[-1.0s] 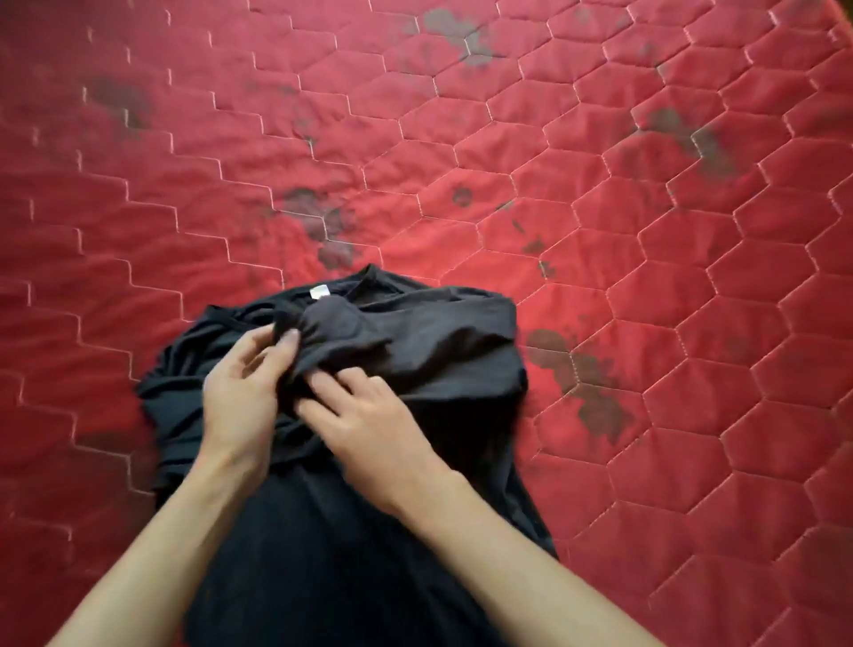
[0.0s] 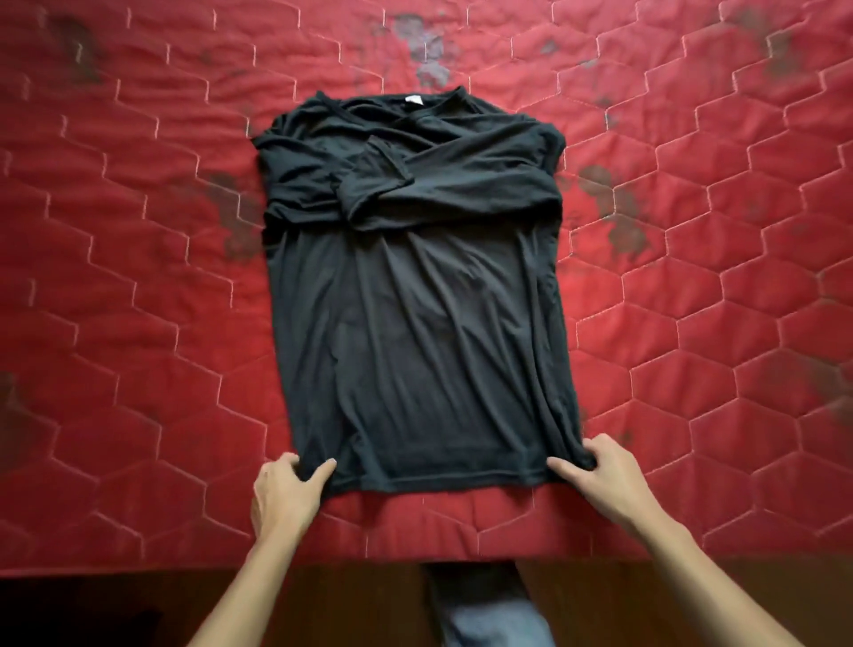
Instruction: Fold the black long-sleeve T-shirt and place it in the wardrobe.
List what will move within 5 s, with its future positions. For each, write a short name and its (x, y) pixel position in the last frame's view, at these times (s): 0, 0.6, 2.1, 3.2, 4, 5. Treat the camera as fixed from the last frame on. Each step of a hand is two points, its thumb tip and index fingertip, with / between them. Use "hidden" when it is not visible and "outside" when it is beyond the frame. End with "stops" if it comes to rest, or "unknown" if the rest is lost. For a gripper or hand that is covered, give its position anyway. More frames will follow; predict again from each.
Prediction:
black long-sleeve T-shirt: (418, 291) (407, 275) (424, 341) (333, 342) (325, 276) hidden
left hand: (332, 456)/(298, 462) (217, 355)/(228, 363) (276, 460)/(268, 457) (285, 392)/(265, 415) (270, 276)/(251, 316) unknown
right hand: (551, 462)/(570, 470) (635, 319)/(630, 320) (560, 379)/(570, 367) (373, 394)/(387, 401) (366, 262)/(408, 293) unknown

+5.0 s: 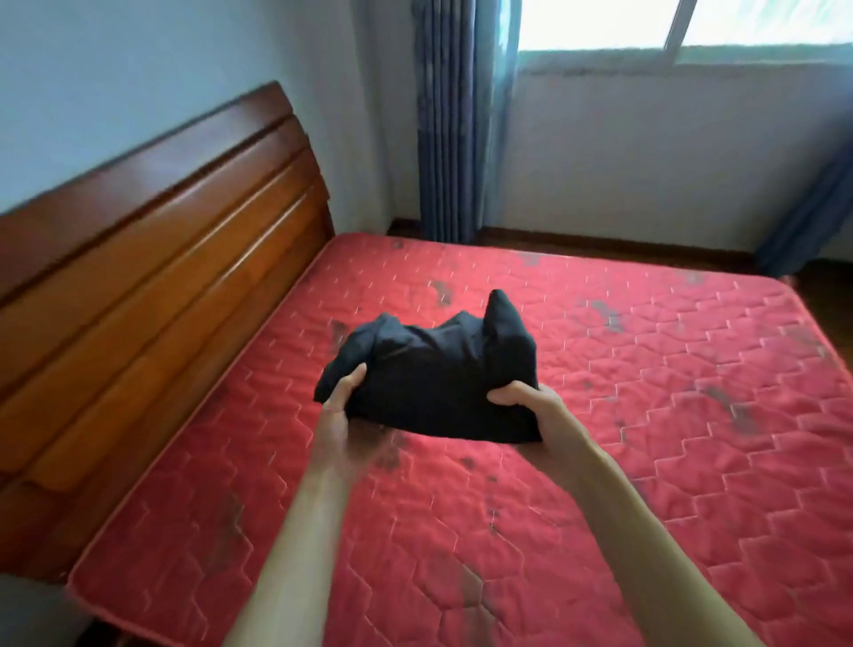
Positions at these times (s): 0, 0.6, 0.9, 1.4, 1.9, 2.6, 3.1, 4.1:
black long-sleeve T-shirt: (433, 378) (437, 146) hidden hidden hidden hidden hidden hidden
left hand: (370, 372)/(394, 364) (40, 0)/(198, 43) unknown
right hand: (487, 406)/(473, 389) (733, 44)/(654, 55) unknown

